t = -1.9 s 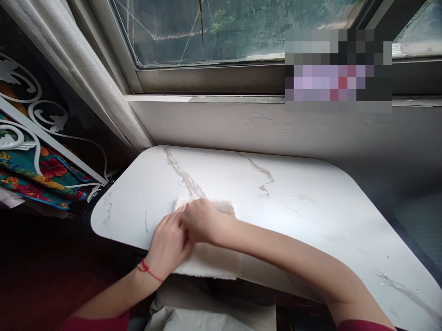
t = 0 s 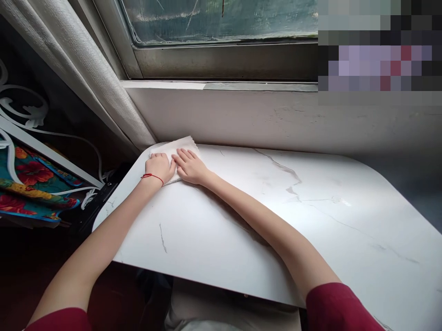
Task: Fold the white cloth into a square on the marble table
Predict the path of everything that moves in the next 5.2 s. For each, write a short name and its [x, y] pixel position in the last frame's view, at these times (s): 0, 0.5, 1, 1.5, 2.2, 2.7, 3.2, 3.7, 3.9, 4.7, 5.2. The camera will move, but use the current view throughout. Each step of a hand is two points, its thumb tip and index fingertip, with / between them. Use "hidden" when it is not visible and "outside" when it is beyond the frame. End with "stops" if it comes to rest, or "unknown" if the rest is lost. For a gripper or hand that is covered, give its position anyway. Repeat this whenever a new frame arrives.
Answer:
folded white cloth: [174, 159] [151, 198] [130, 222] [182, 160] [191, 168] [169, 236] [191, 182] [209, 152] [210, 153] [238, 262] [245, 204]
left hand: [173, 160]/[163, 159] [147, 205]/[142, 192] [123, 232]/[121, 215] [174, 161]/[172, 153] [181, 168]/[182, 155] [155, 251]/[156, 224] [183, 182]/[178, 168] [207, 153]/[201, 145] [206, 155]/[202, 145] [225, 269]/[230, 231] [241, 202]/[237, 181]
right hand: [178, 166]/[173, 155] [152, 212]/[151, 190] [141, 247]/[124, 232] [180, 174]/[177, 158] [181, 181]/[184, 166] [161, 265]/[128, 262] [188, 189]/[186, 174] [216, 160]/[213, 155] [217, 161]/[213, 156] [243, 291]/[228, 264] [251, 217]/[237, 194]

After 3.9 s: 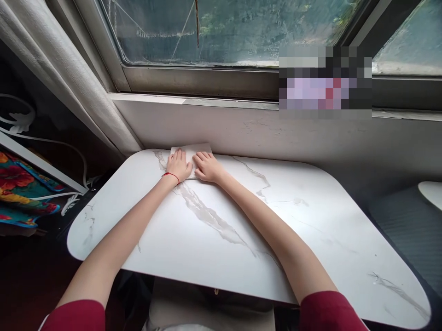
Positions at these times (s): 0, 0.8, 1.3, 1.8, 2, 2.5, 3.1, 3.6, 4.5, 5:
folded white cloth: [191, 161] [205, 258] [218, 206] [236, 171] [236, 167] [237, 167] [252, 200] [268, 242] [269, 172] [271, 169]
left hand: [188, 162]/[185, 153] [193, 265]/[200, 230] [215, 205]/[213, 185] [233, 172]/[230, 159] [233, 167]/[229, 156] [233, 167]/[230, 156] [250, 200]/[249, 182] [268, 249]/[269, 221] [266, 172]/[263, 161] [267, 170]/[263, 161]
right hand: [197, 168]/[194, 163] [206, 284]/[196, 261] [220, 217]/[209, 197] [237, 177]/[229, 165] [238, 171]/[230, 160] [239, 172]/[231, 161] [255, 207]/[245, 187] [276, 261]/[265, 229] [269, 177]/[261, 164] [271, 174]/[262, 162]

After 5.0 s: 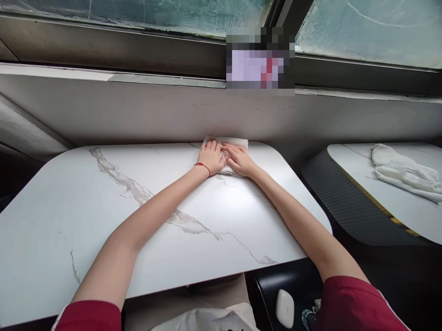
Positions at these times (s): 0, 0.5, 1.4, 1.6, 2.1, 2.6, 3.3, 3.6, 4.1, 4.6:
folded white cloth: [226, 154] [231, 169] [277, 223] [271, 208] [264, 172] [256, 155] [262, 157] [281, 175] [305, 218] [273, 170]
left hand: [223, 155]/[219, 147] [225, 172]/[224, 157] [265, 230]/[272, 205] [259, 213]/[264, 191] [254, 176]/[255, 160] [253, 156]/[249, 145] [259, 158]/[255, 146] [277, 177]/[270, 160] [305, 222]/[300, 198] [273, 173]/[266, 158]
right hand: [227, 159]/[218, 149] [230, 171]/[226, 166] [263, 223]/[269, 213] [260, 209]/[263, 197] [254, 174]/[254, 161] [252, 154]/[249, 144] [262, 156]/[254, 151] [282, 176]/[270, 166] [308, 224]/[300, 207] [274, 174]/[267, 164]

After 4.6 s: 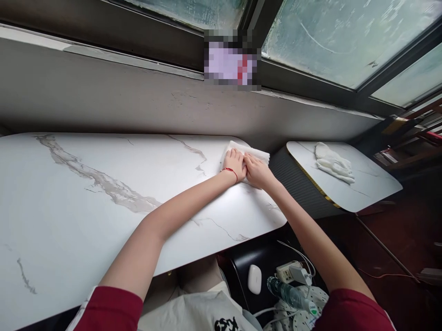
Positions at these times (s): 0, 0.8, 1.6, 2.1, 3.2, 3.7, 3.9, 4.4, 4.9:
folded white cloth: [245, 163] [223, 157] [227, 215] [200, 169] [183, 156] [177, 222] [167, 217] [131, 163] [124, 146]
left hand: [245, 165]/[239, 152] [223, 160]/[221, 148] [227, 217]/[225, 194] [198, 171]/[191, 155] [177, 160]/[174, 147] [165, 235]/[169, 206] [152, 235]/[157, 205] [125, 170]/[117, 154] [120, 152]/[114, 140]
right hand: [246, 166]/[241, 157] [228, 167]/[221, 158] [232, 224]/[221, 205] [201, 173]/[193, 160] [180, 162]/[177, 155] [171, 240]/[163, 216] [157, 234]/[151, 214] [130, 169]/[127, 156] [124, 151]/[118, 139]

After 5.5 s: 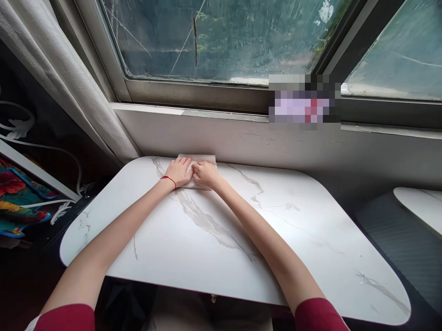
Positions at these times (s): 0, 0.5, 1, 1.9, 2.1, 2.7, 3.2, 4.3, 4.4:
folded white cloth: [195, 171] [178, 234] [126, 261] [149, 171] [148, 171] [148, 171] [142, 193] [141, 226] [142, 229]
left hand: [191, 170]/[191, 160] [170, 215]/[182, 199] [119, 254]/[123, 220] [144, 169]/[143, 159] [143, 169]/[142, 159] [144, 170]/[141, 160] [140, 191]/[136, 178] [135, 225]/[132, 206] [135, 226]/[133, 207]
right hand: [196, 173]/[195, 171] [171, 234]/[172, 223] [122, 275]/[121, 258] [146, 176]/[143, 168] [144, 176]/[142, 168] [147, 177]/[142, 171] [142, 201]/[138, 194] [138, 243]/[138, 227] [137, 243]/[136, 226]

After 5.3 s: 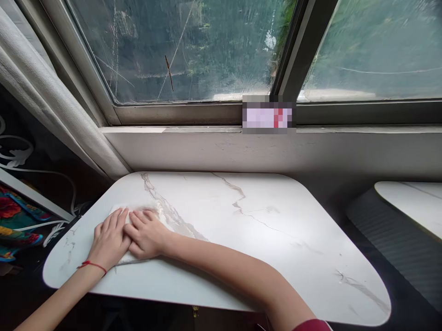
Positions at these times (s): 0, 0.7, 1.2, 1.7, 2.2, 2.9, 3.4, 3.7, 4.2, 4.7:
folded white cloth: [133, 232] [177, 186] [170, 229] [171, 270] [196, 203] [199, 183] stops
left hand: [128, 227]/[129, 209] [173, 183]/[173, 174] [162, 224]/[168, 203] [172, 232]/[176, 230] unknown
right hand: [126, 244]/[128, 229] [176, 192]/[173, 186] [159, 234]/[154, 211] [151, 254]/[153, 249] [182, 206]/[181, 191] [188, 183]/[192, 175] [191, 184]/[191, 179] [190, 184]/[189, 179] [189, 183]/[190, 176] [191, 186]/[192, 182]

